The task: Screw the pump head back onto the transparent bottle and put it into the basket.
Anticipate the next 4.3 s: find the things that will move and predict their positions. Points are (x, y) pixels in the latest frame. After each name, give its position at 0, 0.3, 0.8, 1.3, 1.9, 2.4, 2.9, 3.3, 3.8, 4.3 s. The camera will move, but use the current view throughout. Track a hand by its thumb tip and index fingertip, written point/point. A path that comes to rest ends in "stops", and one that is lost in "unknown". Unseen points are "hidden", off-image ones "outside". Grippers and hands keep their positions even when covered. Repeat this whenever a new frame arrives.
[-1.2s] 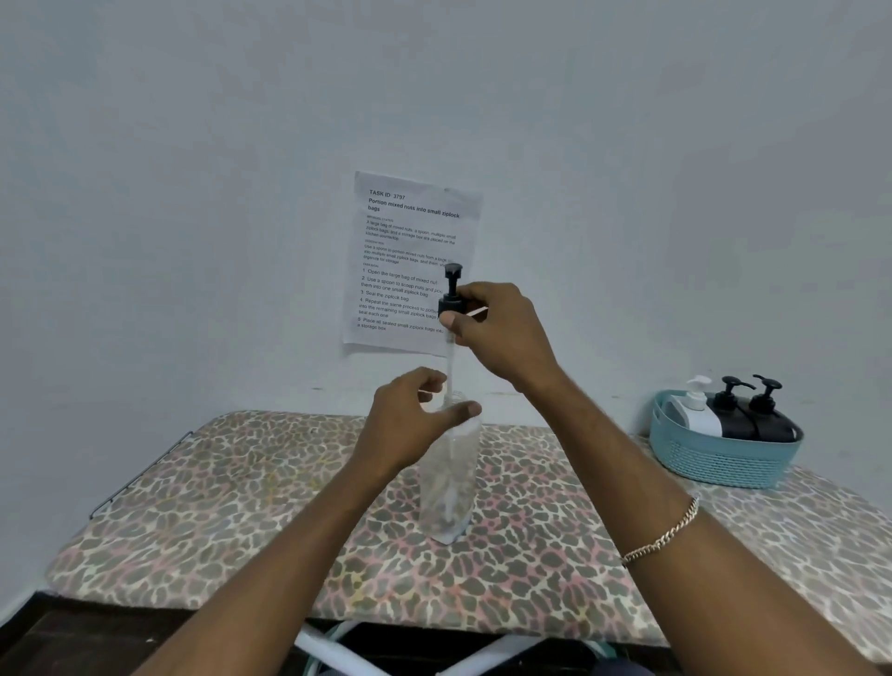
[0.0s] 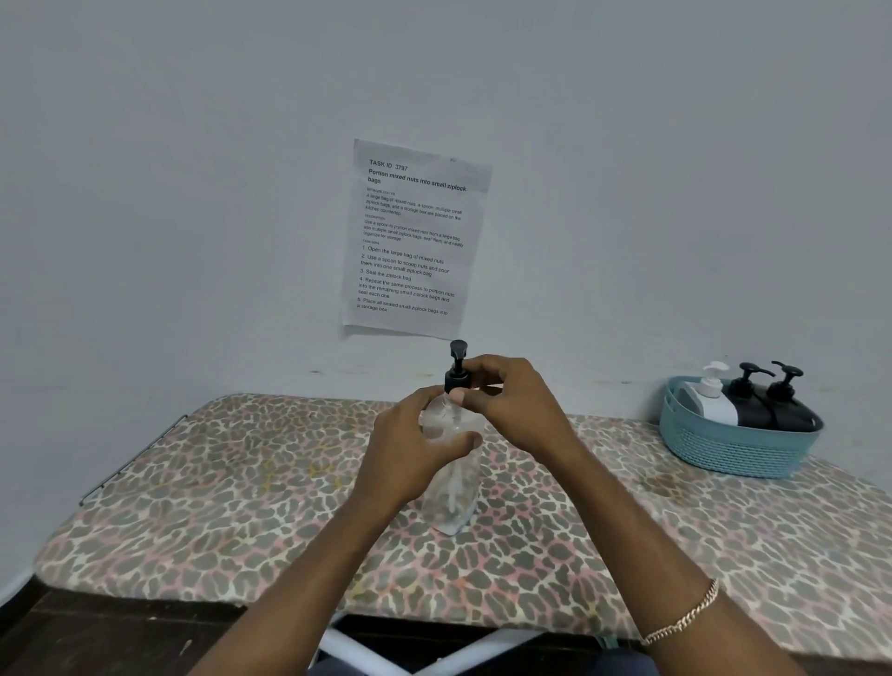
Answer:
right hand: (453, 393)/(453, 374) (438, 399)/(470, 388) (436, 393)/(457, 377) (448, 393)/(449, 370) (456, 391)/(447, 375) (438, 391)/(446, 371) (433, 397)/(461, 380) (450, 392)/(444, 376) (441, 393)/(447, 369) (444, 392)/(452, 373)

